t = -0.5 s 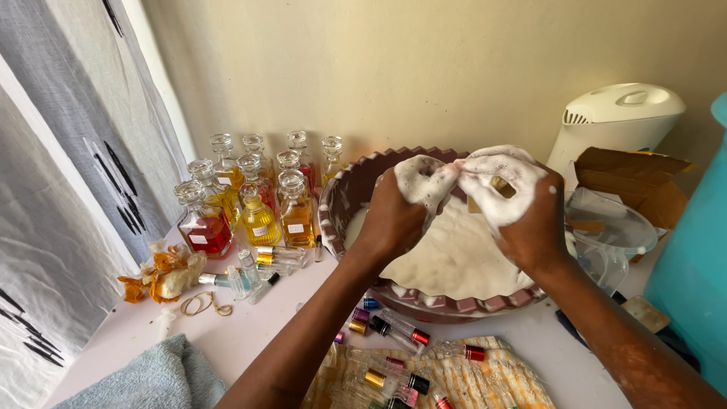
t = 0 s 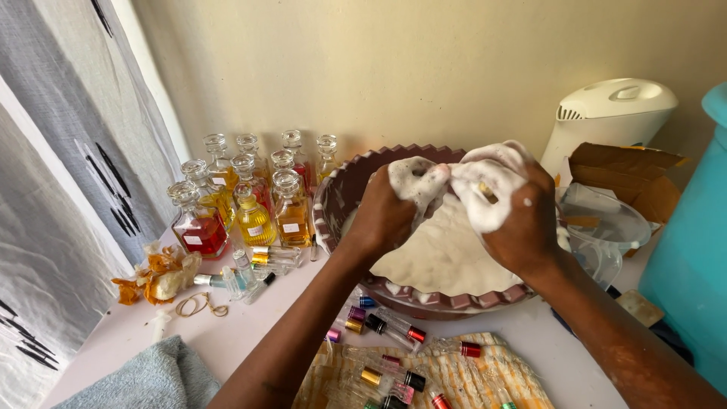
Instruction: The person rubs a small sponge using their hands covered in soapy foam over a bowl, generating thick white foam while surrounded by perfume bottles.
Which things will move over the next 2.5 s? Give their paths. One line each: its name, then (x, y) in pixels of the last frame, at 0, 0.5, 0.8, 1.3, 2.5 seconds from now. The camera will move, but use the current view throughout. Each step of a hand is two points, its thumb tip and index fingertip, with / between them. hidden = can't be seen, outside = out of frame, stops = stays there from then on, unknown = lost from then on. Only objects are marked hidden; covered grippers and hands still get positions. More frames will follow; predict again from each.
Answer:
small yellow sponge: (484, 193) (476, 213) (475, 219) (468, 202) (467, 208)
left hand: (445, 172)/(446, 198) (434, 181)/(443, 190) (435, 185)/(444, 177) (428, 193)/(433, 199) (434, 184)/(434, 193)
right hand: (458, 175)/(461, 176) (455, 187)/(458, 186) (450, 191)/(455, 191) (442, 202)/(447, 202) (452, 193)/(453, 194)

